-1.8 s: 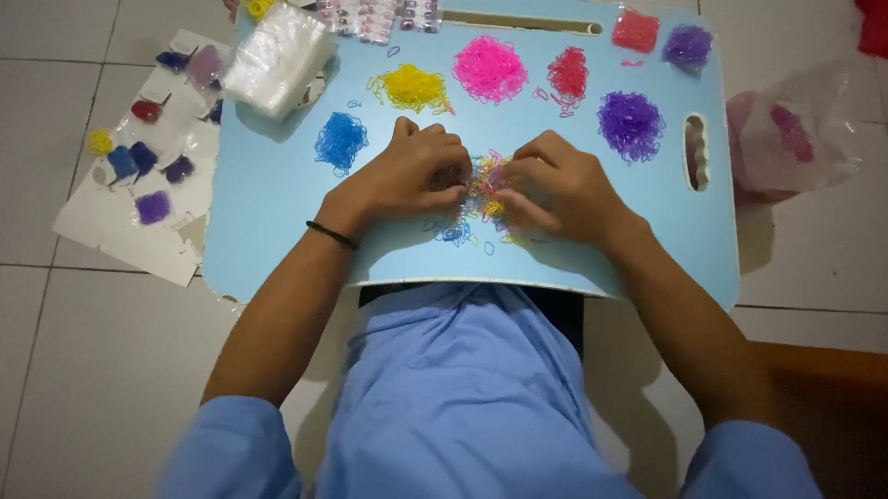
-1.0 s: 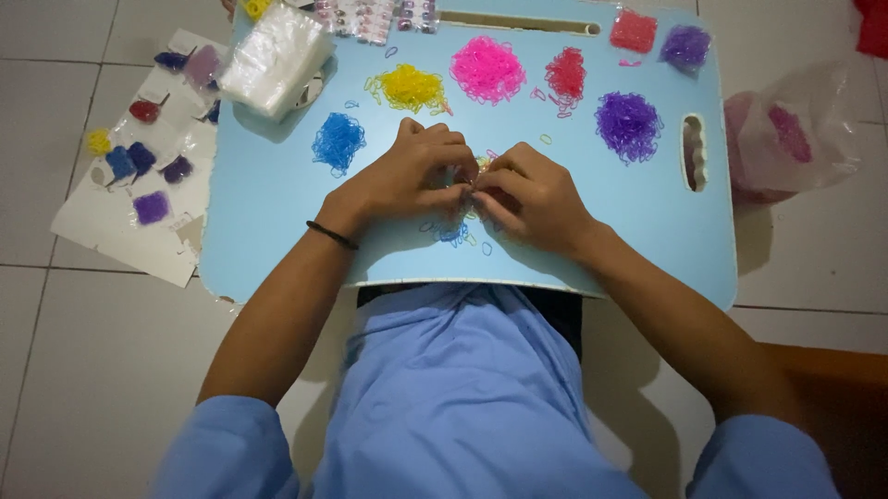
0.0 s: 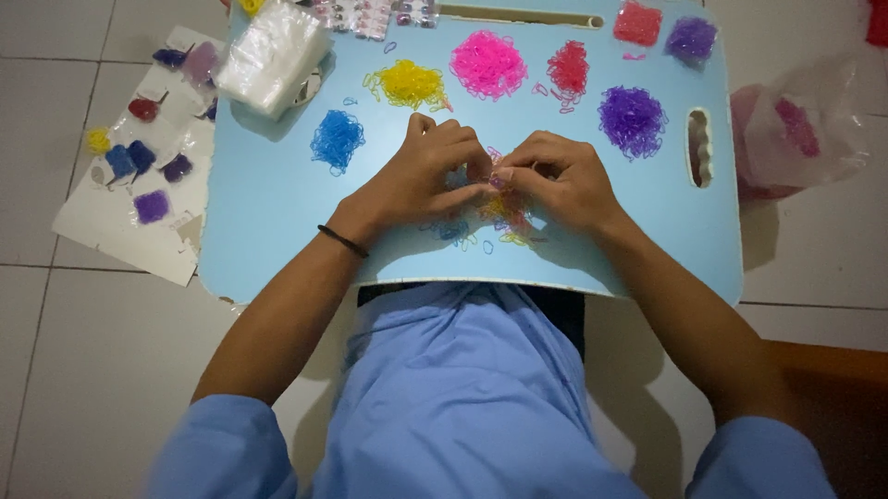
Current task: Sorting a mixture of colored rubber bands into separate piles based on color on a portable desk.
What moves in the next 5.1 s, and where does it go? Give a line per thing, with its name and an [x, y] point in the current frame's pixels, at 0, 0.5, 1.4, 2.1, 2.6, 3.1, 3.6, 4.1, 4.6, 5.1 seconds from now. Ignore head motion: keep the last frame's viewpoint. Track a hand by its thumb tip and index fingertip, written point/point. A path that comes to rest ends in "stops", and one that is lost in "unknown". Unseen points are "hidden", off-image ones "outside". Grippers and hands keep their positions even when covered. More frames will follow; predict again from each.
left hand: [493, 189]/[485, 181] [510, 180]/[489, 177] [506, 163]/[505, 163] [495, 158]/[493, 160] [498, 169]/[499, 166] [500, 161]/[501, 154] [475, 141]/[482, 128] [467, 135]/[471, 127] [454, 119]/[456, 115] [451, 119]/[453, 114]
right hand: [503, 174]/[497, 175] [514, 162]/[503, 159] [513, 159]/[510, 151] [525, 159]/[524, 159] [512, 165]/[510, 164] [532, 159]/[532, 156] [662, 106]/[668, 95] [613, 114]/[630, 98] [493, 197]/[480, 175] [536, 177]/[521, 156]

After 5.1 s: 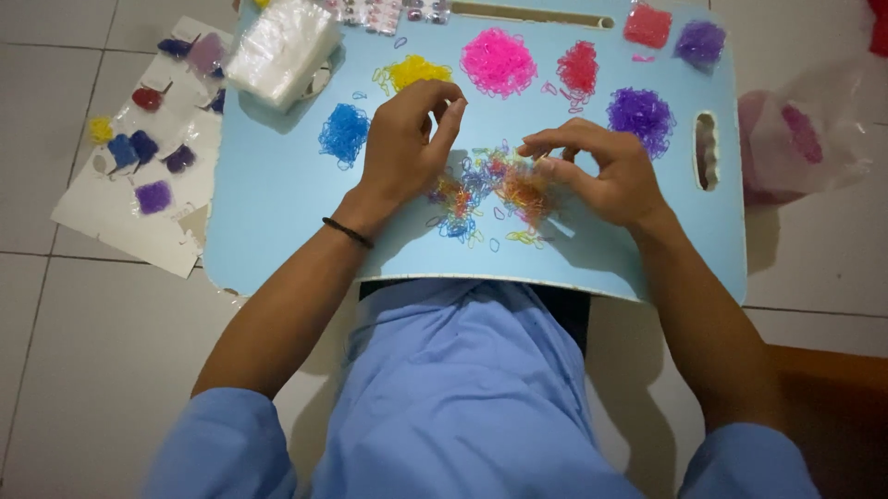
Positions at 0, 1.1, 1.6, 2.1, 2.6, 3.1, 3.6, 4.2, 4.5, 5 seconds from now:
left hand: [459, 108]/[461, 104] [466, 120]/[470, 132] [460, 148]/[448, 152] [448, 127]/[440, 134] [448, 118]/[439, 124] [467, 197]/[467, 162] [462, 186]/[464, 172] [467, 134]/[448, 143] [459, 153]/[454, 146] [466, 149]/[461, 140]
right hand: [543, 170]/[529, 148] [528, 174]/[520, 153] [541, 185]/[540, 140] [470, 223]/[476, 144] [527, 169]/[515, 146] [523, 172]/[519, 156] [516, 181]/[511, 171] [532, 164]/[539, 155] [512, 182]/[508, 151] [503, 178]/[504, 171]

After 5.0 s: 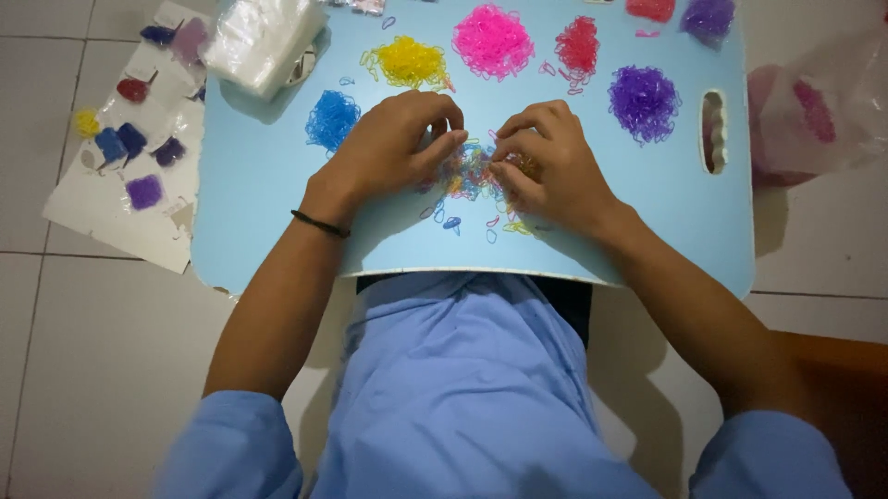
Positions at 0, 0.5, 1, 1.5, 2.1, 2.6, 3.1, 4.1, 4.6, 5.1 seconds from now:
left hand: [458, 141]/[453, 132] [467, 150]/[475, 141] [469, 151]/[472, 147] [480, 151]/[483, 149] [476, 142]/[481, 139] [478, 158]/[481, 141] [480, 159]/[485, 147] [474, 146]/[478, 137] [469, 144]/[477, 132] [467, 142]/[475, 129]
right hand: [497, 171]/[498, 163] [504, 169]/[509, 166] [502, 158]/[504, 153] [496, 153]/[497, 144] [521, 158]/[517, 151] [518, 163]/[515, 147] [514, 156]/[512, 140] [512, 154]/[510, 149] [486, 147]/[483, 145] [516, 141]/[511, 140]

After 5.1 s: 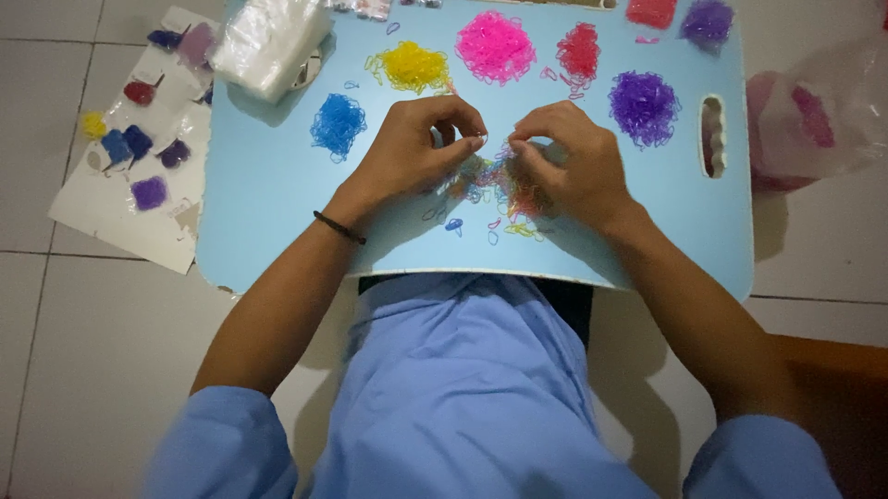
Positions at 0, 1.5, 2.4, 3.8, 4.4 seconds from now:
left hand: [474, 143]/[482, 130] [482, 132]/[475, 84] [465, 115]/[462, 84] [454, 207]/[465, 201] [460, 115]/[456, 126]
right hand: [522, 143]/[517, 142] [664, 88]/[671, 84] [531, 221]/[523, 153] [504, 177]/[500, 172] [515, 184]/[516, 161]

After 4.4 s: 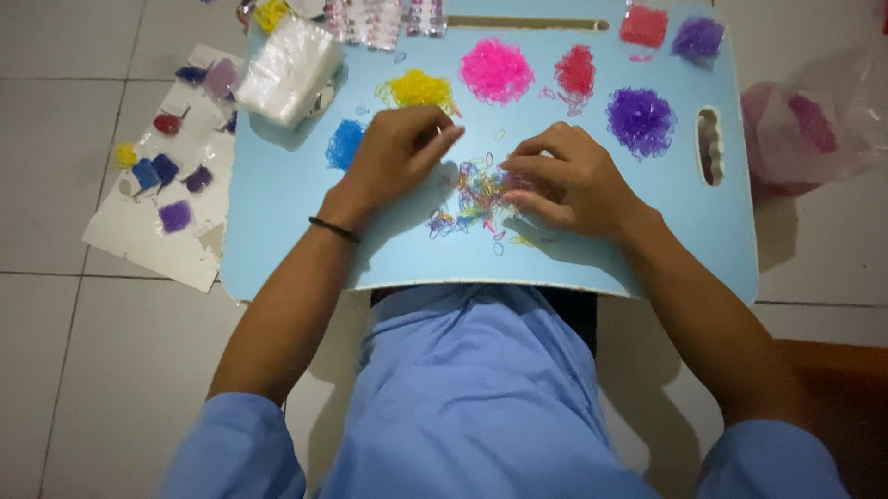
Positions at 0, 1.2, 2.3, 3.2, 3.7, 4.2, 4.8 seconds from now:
pile of mixed-color rubber bands: [486, 194] [492, 199] [504, 193] [530, 191] [517, 188] stops
left hand: [453, 128]/[450, 139] [483, 184]/[486, 171] [478, 180]/[476, 173] [520, 245]/[492, 218] [500, 178]/[452, 187] [494, 169]/[450, 182] [493, 170]/[449, 182]
right hand: [508, 192]/[509, 170] [505, 181]/[501, 174] [533, 152]/[535, 145] [675, 68]/[681, 63] [673, 83]/[673, 73] [602, 221]/[596, 210] [598, 199]/[598, 192]

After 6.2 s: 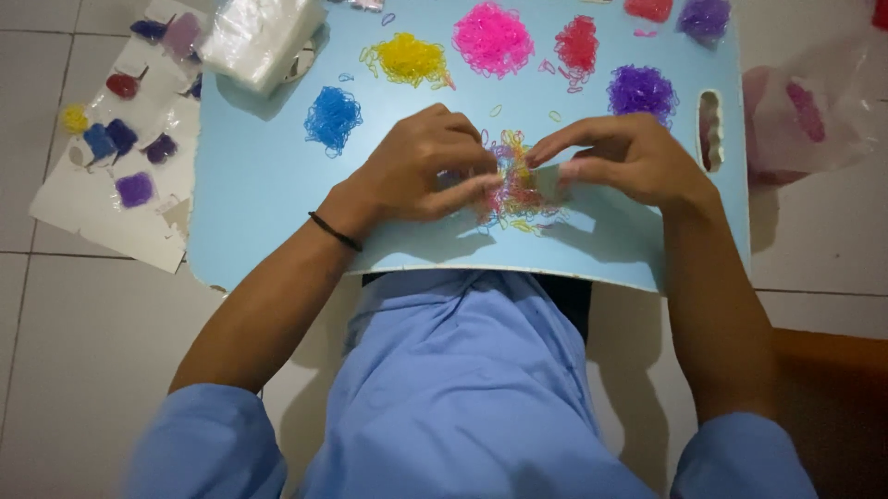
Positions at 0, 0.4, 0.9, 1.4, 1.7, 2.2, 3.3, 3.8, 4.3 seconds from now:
pile of mixed-color rubber bands: [512, 182] [507, 184] [516, 181] [504, 185] [501, 183] [496, 183] [492, 188] [494, 189] [480, 188]
left hand: [493, 185]/[489, 180] [494, 171]/[477, 168] [499, 194]/[503, 185] [486, 159]/[486, 153] [481, 144]/[452, 160] [470, 121]/[448, 147] [475, 139]/[461, 157] [477, 143]/[460, 162] [434, 86]/[427, 129]
right hand: [563, 171]/[547, 158] [551, 173]/[532, 168] [558, 149]/[546, 140] [536, 185]/[516, 145] [552, 164]/[534, 137] [534, 181]/[520, 169] [543, 179]/[513, 167] [540, 195]/[519, 176] [517, 203]/[483, 183]

